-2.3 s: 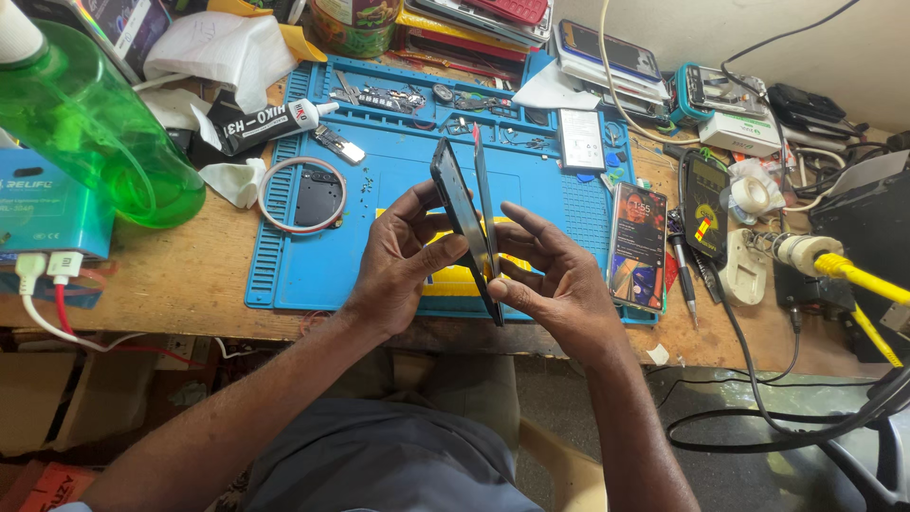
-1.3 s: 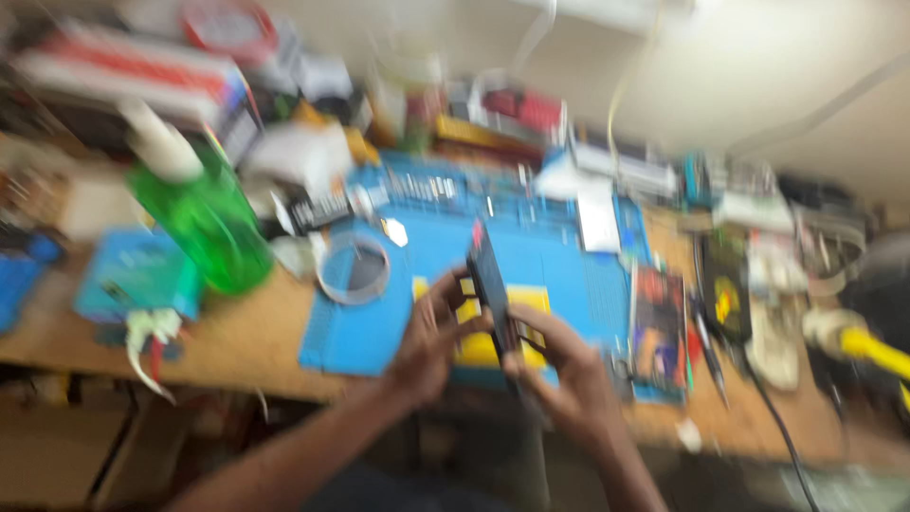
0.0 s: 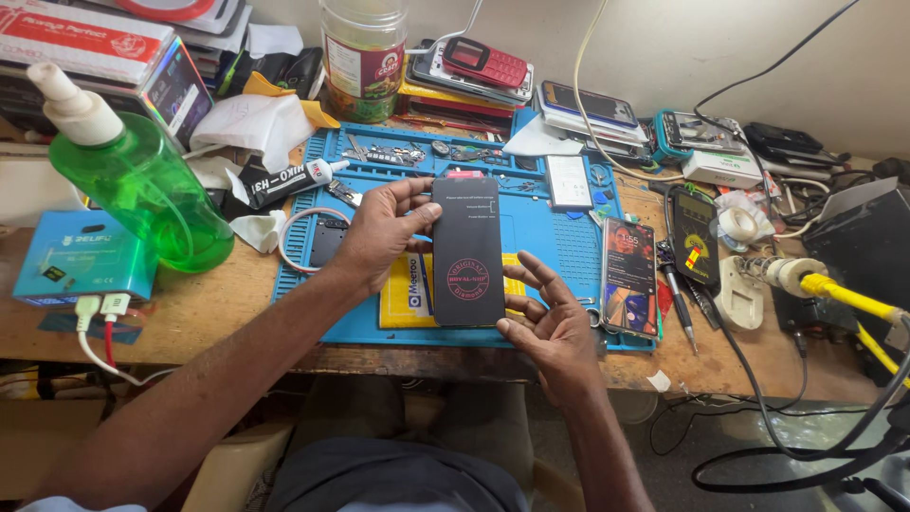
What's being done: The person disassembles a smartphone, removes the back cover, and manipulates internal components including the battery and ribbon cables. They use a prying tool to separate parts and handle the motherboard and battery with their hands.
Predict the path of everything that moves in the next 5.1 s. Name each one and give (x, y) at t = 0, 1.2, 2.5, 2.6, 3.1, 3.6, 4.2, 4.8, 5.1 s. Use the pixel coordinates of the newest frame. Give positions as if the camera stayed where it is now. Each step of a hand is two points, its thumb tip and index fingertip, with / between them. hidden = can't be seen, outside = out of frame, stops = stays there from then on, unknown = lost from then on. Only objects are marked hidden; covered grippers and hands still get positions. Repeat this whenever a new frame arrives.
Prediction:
smartphone with black screen and open back: (466, 250) (473, 245) (472, 240) (475, 238) (479, 242) (480, 250) (470, 213) (488, 207) (485, 207)
left hand: (440, 210)/(446, 186) (455, 258)/(457, 209) (467, 191)/(471, 171) (469, 196)/(476, 179) (477, 205)/(491, 183) (480, 204)/(488, 187) (450, 140)/(455, 135) (458, 257)/(453, 228) (460, 260)/(454, 231)
right hand: (501, 327)/(522, 255) (502, 309)/(528, 247) (507, 276)/(517, 242) (529, 243)/(535, 214) (525, 211)/(526, 192) (517, 223)/(522, 200) (492, 274)/(498, 230) (501, 261)/(507, 228) (488, 267)/(506, 226)

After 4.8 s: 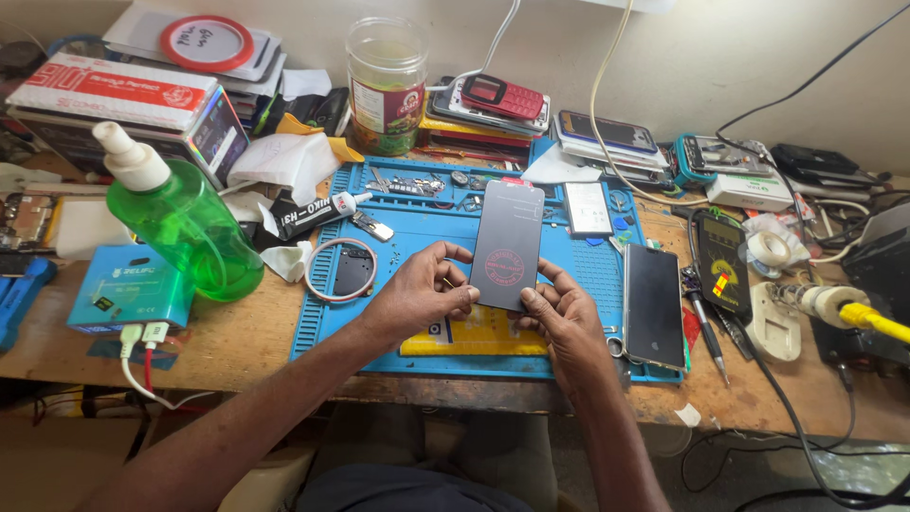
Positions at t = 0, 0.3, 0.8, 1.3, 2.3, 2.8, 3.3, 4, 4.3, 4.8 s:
smartphone with black screen and open back: (508, 243) (505, 243) (508, 241) (501, 255) (508, 308) (506, 307) (511, 310) (510, 311) (508, 309) (500, 293)
left hand: (478, 293)/(474, 263) (480, 295)/(474, 266) (476, 284)/(477, 262) (475, 273)/(480, 267) (487, 281)/(486, 276) (486, 284)/(483, 279) (486, 287)/(485, 279) (482, 291)/(484, 282) (482, 287)/(486, 281) (440, 285)/(457, 277)
right hand: (521, 296)/(527, 263) (508, 302)/(526, 260) (509, 297)/(526, 257) (521, 291)/(520, 277) (526, 302)/(527, 291) (521, 297)/(523, 295) (570, 321)/(564, 313) (608, 309)/(604, 297) (562, 330)/(564, 308) (571, 320)/(570, 301)

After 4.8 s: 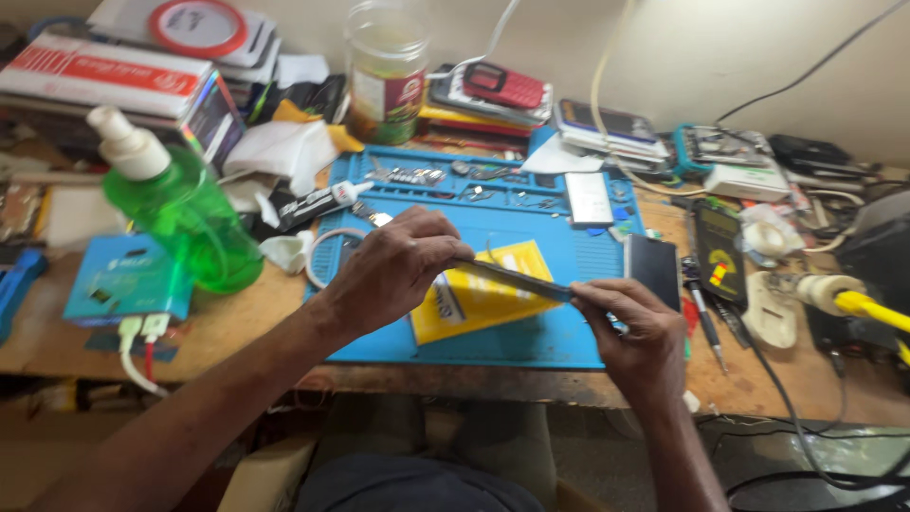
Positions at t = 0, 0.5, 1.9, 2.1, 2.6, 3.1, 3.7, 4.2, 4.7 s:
smartphone with black screen and open back: (505, 277) (526, 266) (506, 288) (506, 282) (508, 281) (509, 287) (507, 291) (494, 295) (489, 289)
flat yellow box: (481, 294) (481, 294) (512, 280) (510, 278) (515, 274) (516, 281) (514, 288) (496, 286) (484, 282)
left hand: (444, 268)/(462, 260) (435, 352)/(409, 259) (452, 313)/(472, 234) (452, 301)/(468, 240) (469, 323)/(472, 242) (471, 328)/(471, 259) (459, 328)/(471, 250) (462, 349)/(460, 254) (479, 377)/(461, 279)
right hand: (575, 304)/(575, 286) (600, 288)/(602, 270) (548, 343)/(569, 274) (545, 329)/(570, 265) (549, 345)/(590, 261) (559, 344)/(578, 300) (567, 359)/(581, 329) (552, 312)/(566, 280) (537, 263)/(522, 232)

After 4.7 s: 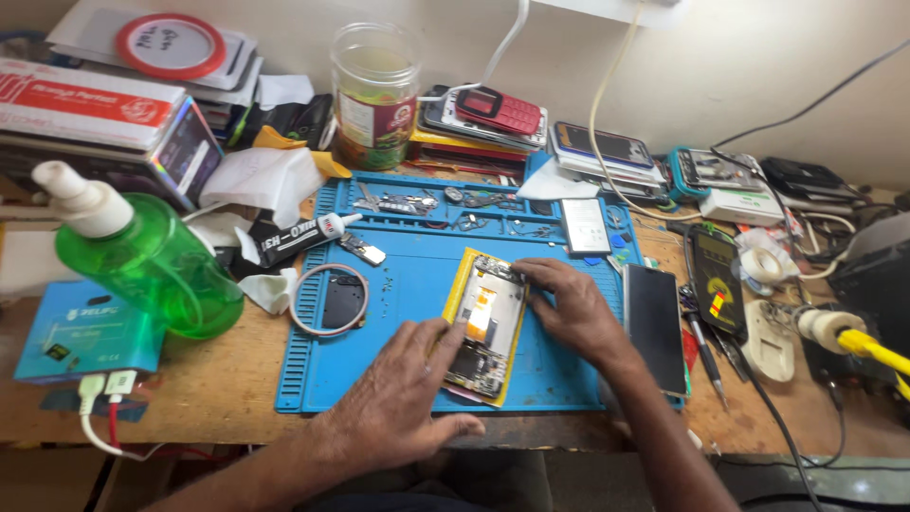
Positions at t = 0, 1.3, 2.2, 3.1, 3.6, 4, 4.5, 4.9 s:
smartphone with black screen and open back: (485, 326) (470, 327) (471, 329) (467, 330) (453, 328) (448, 326) stops
flat yellow box: (482, 326) (460, 320) (460, 323) (464, 327) (450, 320) stops
thin dark prying tool: hidden hidden hidden (540, 329) (530, 367) (524, 367) (518, 368) (515, 369)
left hand: (478, 426)/(456, 318) (433, 319)/(460, 275) (429, 323)/(454, 275) (417, 387)/(466, 300) (456, 361)/(495, 309) (446, 356)/(490, 306) stops
right hand: (533, 294)/(518, 261) (487, 290)/(483, 260) (483, 285)/(479, 261) (525, 328)/(525, 306) (513, 366)/(516, 332) (510, 366)/(510, 334) stops

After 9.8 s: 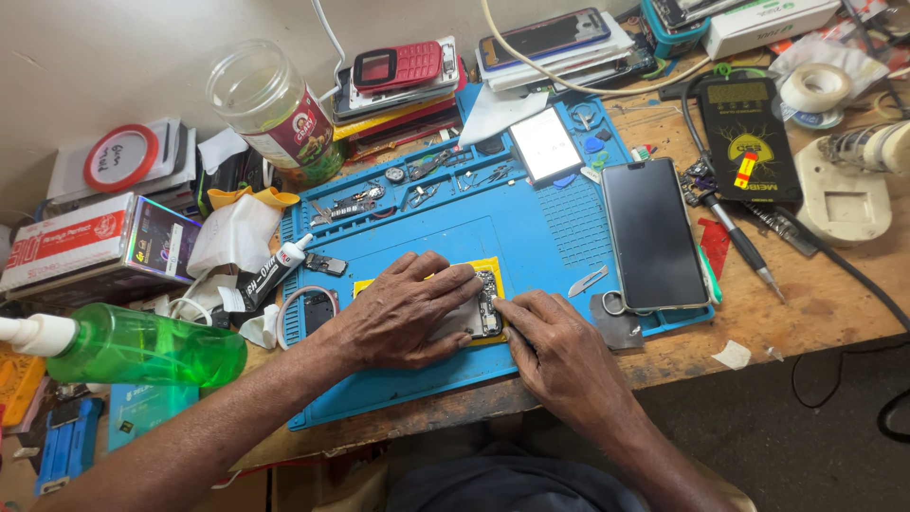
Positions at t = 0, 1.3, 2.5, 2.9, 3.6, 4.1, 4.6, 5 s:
smartphone with black screen and open back: (434, 309) (435, 308) (434, 308) (441, 309) (434, 317) (456, 282) (446, 298) (442, 296)
flat yellow box: (429, 307) (429, 307) (429, 307) (440, 308) (439, 315) (468, 286) stops
thin dark prying tool: (522, 338) (523, 334) (524, 335) (542, 312) (504, 329) (448, 254) hidden hidden
left hand: (461, 339)/(477, 283) (455, 341)/(473, 279) (465, 346)/(474, 275) (437, 343)/(440, 279) (444, 281)/(418, 249) (448, 388)/(449, 354) (386, 354)/(399, 320) (381, 356)/(394, 320)
right hand: (509, 338)/(498, 301) (512, 337)/(501, 300) (513, 337)/(500, 299) (523, 324)/(516, 279) (469, 355)/(504, 274) (451, 277)/(428, 248) (448, 333)/(415, 318) (451, 330)/(415, 317)

